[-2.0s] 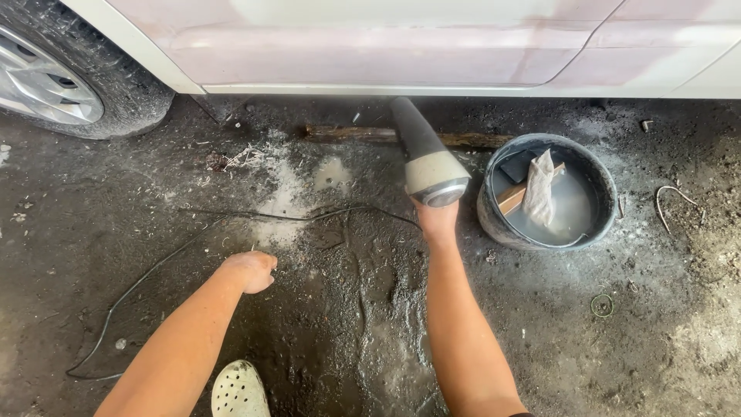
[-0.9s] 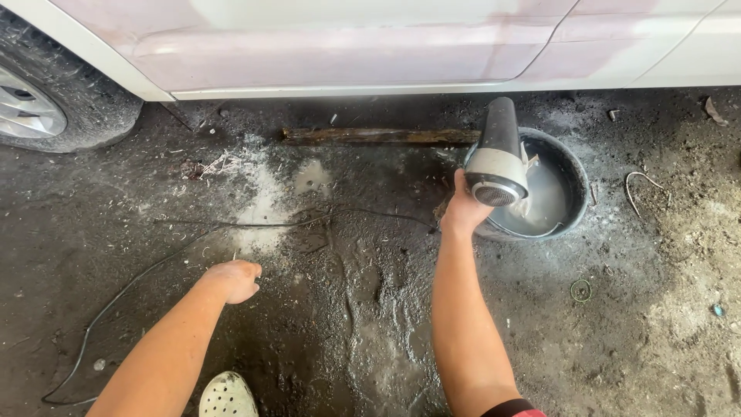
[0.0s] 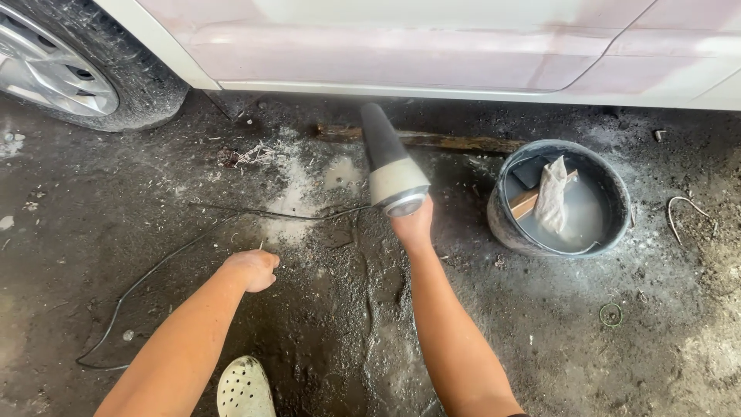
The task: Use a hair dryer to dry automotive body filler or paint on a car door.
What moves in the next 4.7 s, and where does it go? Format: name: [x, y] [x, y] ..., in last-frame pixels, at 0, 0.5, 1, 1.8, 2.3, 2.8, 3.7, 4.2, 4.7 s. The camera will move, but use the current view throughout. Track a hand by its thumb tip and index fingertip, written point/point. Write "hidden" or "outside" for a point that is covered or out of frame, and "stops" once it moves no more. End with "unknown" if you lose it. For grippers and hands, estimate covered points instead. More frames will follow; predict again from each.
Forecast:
black and silver hair dryer: [391, 167] [355, 179] [419, 160] [505, 166] [524, 167] stops
right hand: [391, 195]/[399, 180] [359, 203]/[370, 164] [412, 190]/[419, 177] [469, 182]/[505, 177] [485, 181]/[528, 183] [479, 178]/[534, 183] [481, 176]/[533, 179] stops

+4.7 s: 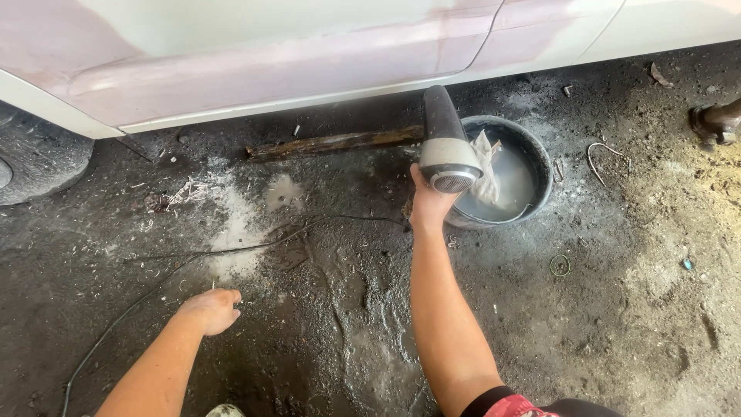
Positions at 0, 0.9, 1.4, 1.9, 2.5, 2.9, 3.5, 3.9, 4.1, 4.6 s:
black and silver hair dryer: [447, 145] [449, 142] [450, 141] [449, 141] [445, 140] [441, 145] [394, 151] [396, 153] [394, 155] [407, 160]
off-white cloth rag: [487, 169] [487, 169] [487, 169] [487, 169] [487, 169] [487, 169] [487, 169] [481, 161] [486, 165] [505, 169]
left hand: [236, 312]/[237, 301] [235, 313]/[236, 302] [236, 313]/[236, 301] [235, 313]/[237, 302] [293, 298]/[297, 279] [404, 219]/[399, 170] [407, 193]/[402, 185] [402, 193]/[397, 181] [401, 195]/[396, 183] [411, 201]/[403, 185]
right hand: [413, 166]/[456, 155] [413, 163]/[460, 155] [415, 163]/[463, 154] [414, 163]/[458, 152] [411, 162]/[458, 150] [410, 175]/[427, 164] [455, 169]/[468, 141] [471, 179]/[477, 179] [502, 155]/[504, 157] [546, 158]/[537, 148]

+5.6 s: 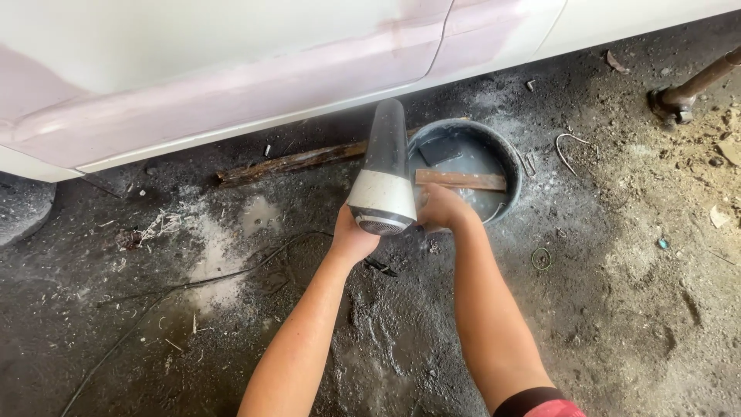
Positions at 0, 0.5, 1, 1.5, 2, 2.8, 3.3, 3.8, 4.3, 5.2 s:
black and silver hair dryer: [384, 174] [388, 173] [385, 180] [389, 178] [402, 181] [401, 188] [399, 177] [418, 181] [417, 158] [407, 136]
off-white cloth rag: [466, 182] [459, 183] [453, 188] [459, 163] [460, 175] [440, 194] [442, 189] [473, 149] [463, 160] [484, 141]
left hand: [392, 215]/[383, 198] [394, 214]/[385, 195] [392, 220]/[381, 198] [393, 217]/[383, 195] [406, 221]/[395, 191] [405, 229]/[392, 194] [404, 219]/[395, 191] [420, 219]/[408, 182] [426, 200]/[407, 164] [414, 169]/[401, 147]
right hand: [417, 221]/[423, 200] [459, 167]/[466, 162] [463, 171]/[470, 169] [468, 155]/[462, 154] [461, 164]/[468, 155] [450, 174]/[454, 171] [457, 165]/[457, 163] [455, 149]/[463, 152] [458, 159]/[459, 154] [465, 150]/[471, 147]

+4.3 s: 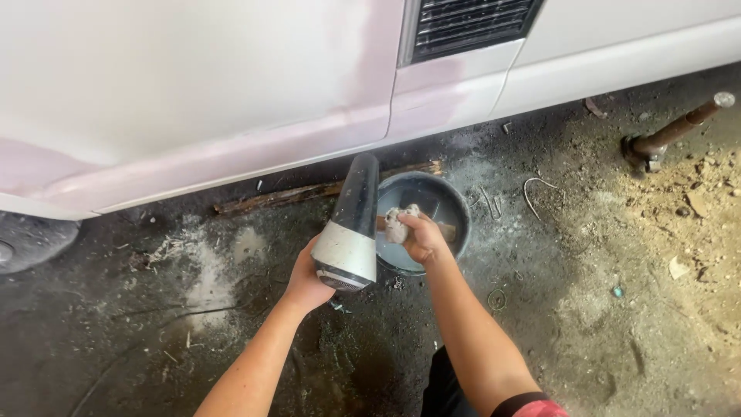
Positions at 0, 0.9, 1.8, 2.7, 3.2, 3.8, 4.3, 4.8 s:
black and silver hair dryer: [351, 228] [337, 215] [304, 207] [248, 222] [56, 167] hidden hidden hidden
off-white cloth rag: [399, 224] [425, 211] [366, 146] [322, 43] outside outside outside outside
left hand: [355, 265]/[344, 232] [338, 245]/[333, 222] [308, 241]/[300, 214] [220, 266]/[234, 223] outside unknown
right hand: [404, 216]/[407, 210] [410, 208]/[416, 206] [367, 137]/[375, 131] [333, 21]/[345, 39] outside outside outside unknown

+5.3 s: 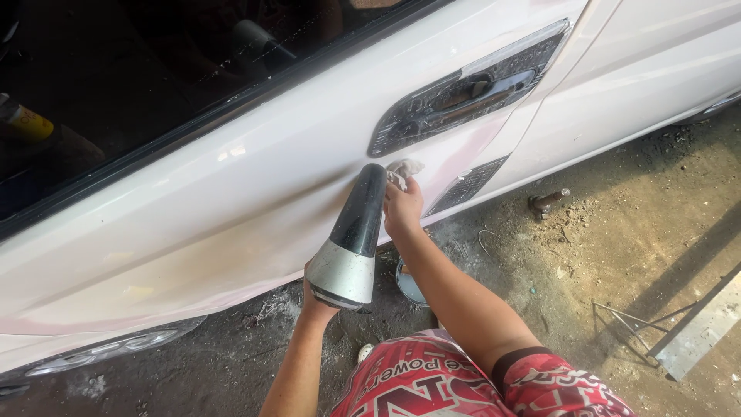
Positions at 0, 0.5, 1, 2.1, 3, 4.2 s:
black and silver hair dryer: [352, 243] [347, 244] [352, 247] [347, 240] [353, 241] [384, 251]
off-white cloth rag: [403, 171] [400, 170] [402, 169] [402, 169] [406, 163] [417, 160]
left hand: [357, 271]/[351, 261] [353, 271]/[347, 258] [354, 272]/[349, 259] [360, 273]/[351, 260] [364, 271]/[356, 257] [375, 265]/[368, 254]
right hand: [386, 182]/[401, 170] [386, 179]/[401, 168] [387, 178]/[403, 171] [387, 178]/[404, 171] [402, 171]/[417, 162] [421, 164]/[431, 154]

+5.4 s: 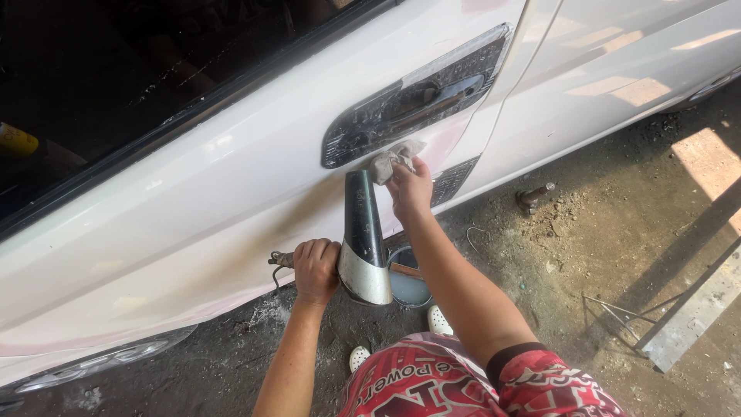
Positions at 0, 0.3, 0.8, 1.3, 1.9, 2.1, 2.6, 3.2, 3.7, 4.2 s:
black and silver hair dryer: [364, 243] [365, 247] [365, 251] [382, 259] [377, 226] [368, 225] [410, 228] [536, 182] [543, 159] [536, 162]
off-white cloth rag: [395, 160] [392, 162] [373, 170] [361, 171] [335, 192] [330, 190] [340, 189] [345, 202] [349, 196] [358, 201]
left hand: [338, 252]/[338, 248] [346, 256]/[342, 250] [367, 259]/[360, 252] [370, 270]/[378, 260] [379, 240]/[371, 222] [372, 222]/[359, 200] [387, 227]/[347, 190] [324, 193]/[311, 202] [319, 202]/[325, 192] [333, 201]/[325, 203]
right hand: [397, 165]/[409, 153] [395, 164]/[403, 154] [364, 176]/[374, 177] [379, 211]/[360, 175] [389, 207]/[356, 184] [386, 220]/[353, 204] [397, 234]/[393, 225] [481, 234]/[486, 196] [497, 196]/[498, 184] [494, 204]/[493, 191]

